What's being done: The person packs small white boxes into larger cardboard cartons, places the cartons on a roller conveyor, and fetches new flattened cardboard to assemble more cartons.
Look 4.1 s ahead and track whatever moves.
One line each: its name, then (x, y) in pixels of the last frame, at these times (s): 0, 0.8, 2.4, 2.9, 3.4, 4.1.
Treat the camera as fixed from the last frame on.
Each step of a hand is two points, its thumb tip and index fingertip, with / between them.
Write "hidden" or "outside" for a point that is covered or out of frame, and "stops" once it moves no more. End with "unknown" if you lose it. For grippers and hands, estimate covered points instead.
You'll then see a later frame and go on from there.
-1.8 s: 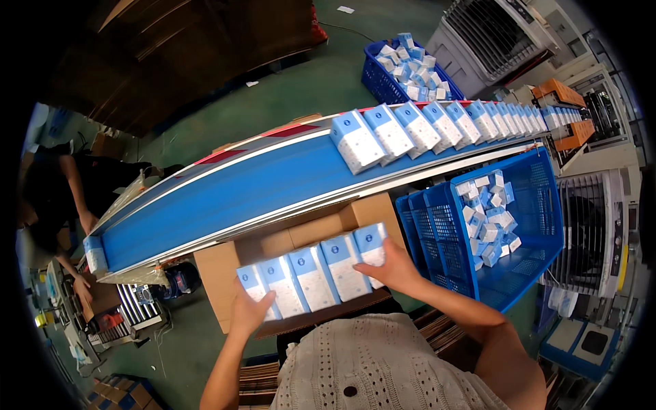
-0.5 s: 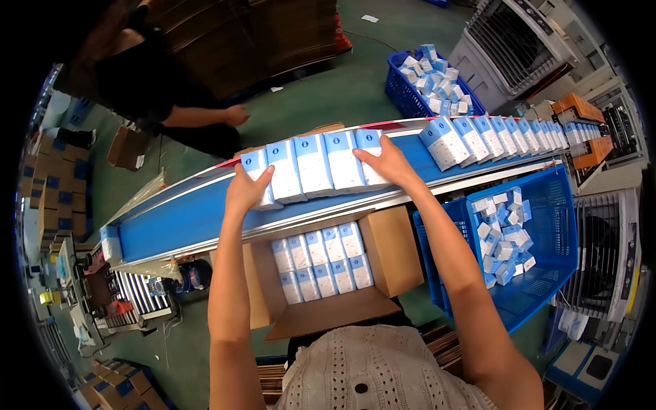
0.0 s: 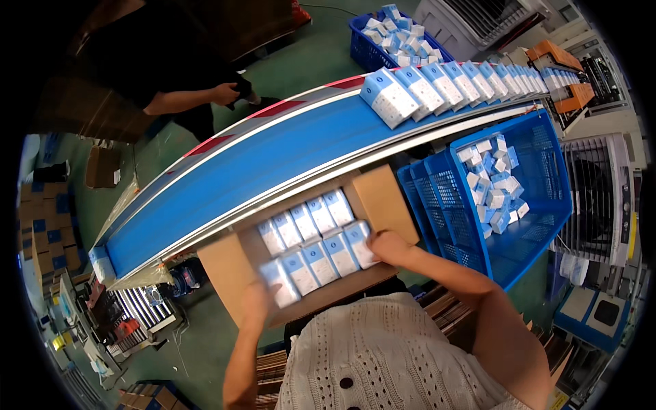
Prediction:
row of five white-and-blue boxes: (442, 86) (442, 86) (315, 252) (303, 223) (299, 221) (305, 220)
row of five white-and-blue boxes: hidden (448, 96) (448, 96) (448, 96) (448, 96) (358, 112)
left hand: (273, 286)/(257, 282) (266, 224)/(267, 224) (278, 274)/(243, 260) (273, 241)/(255, 237) (286, 245)/(274, 234) (285, 121)/(260, 127)
right hand: (369, 251)/(372, 237) (440, 148)/(448, 154) (360, 236)/(371, 202) (326, 214)/(334, 204) (332, 227)/(334, 221) (380, 84)/(393, 82)

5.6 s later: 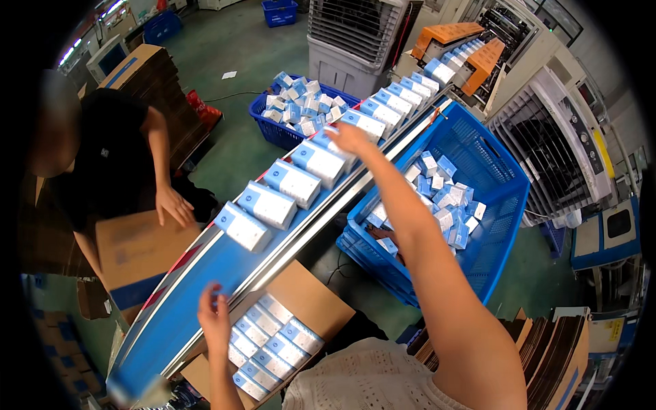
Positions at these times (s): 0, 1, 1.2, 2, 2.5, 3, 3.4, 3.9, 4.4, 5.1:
brown cardboard carton: (272, 343) (272, 343) (272, 343) (277, 342) (278, 341) (271, 349) (277, 376) outside outside outside
row of five white-and-blue boxes: (293, 183) (245, 333) (250, 336) (251, 340) (251, 340) hidden hidden hidden hidden hidden
left hand: (222, 296)/(216, 284) (236, 358)/(219, 352) (236, 360)/(223, 354) (252, 405)/(255, 389) (246, 372)/(240, 366) (232, 381)/(227, 381) (230, 396)/(240, 386) outside outside outside
right hand: (324, 133)/(336, 132) (277, 317)/(284, 304) (276, 314)/(286, 307) (308, 309)/(316, 308) (265, 289)/(281, 290) (285, 356)/(292, 349) (274, 342)/(276, 348) outside (177, 399)/(184, 402) outside

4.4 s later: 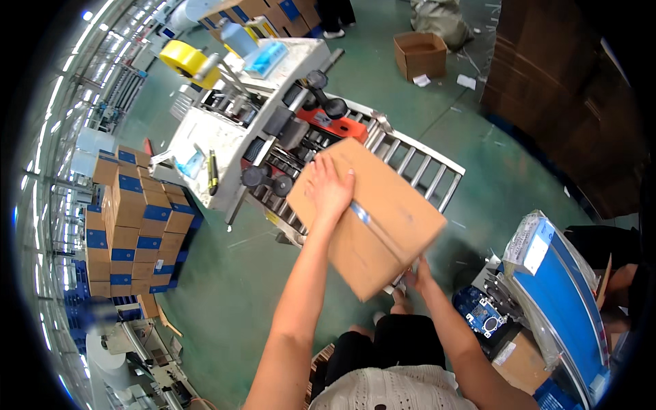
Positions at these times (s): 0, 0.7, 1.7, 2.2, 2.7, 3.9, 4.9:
brown cardboard carton: (367, 217) (324, 163) hidden hidden hidden hidden hidden
brown cardboard carton: hidden hidden hidden hidden hidden (568, 409) outside
left hand: (350, 179)/(329, 162) (351, 189)/(343, 173) (447, 325)/(442, 317) (481, 409)/(479, 405) unknown
right hand: (421, 251)/(408, 254) (357, 188)/(366, 188) unknown

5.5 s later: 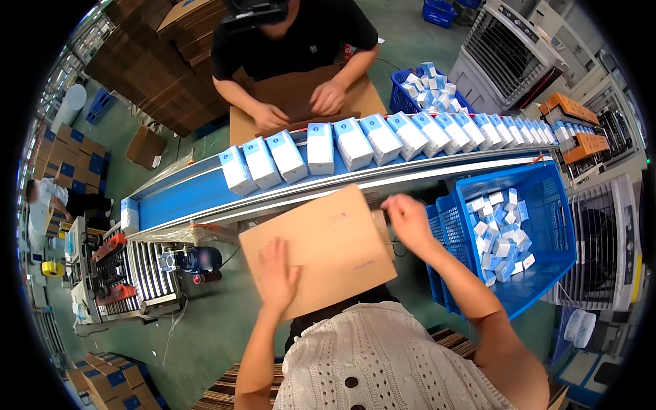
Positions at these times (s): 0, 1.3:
brown cardboard carton: (318, 251) (396, 227)
left hand: (293, 267)/(279, 244) (350, 220)/(340, 211)
right hand: (386, 208)/(387, 213) (441, 232)/(447, 224)

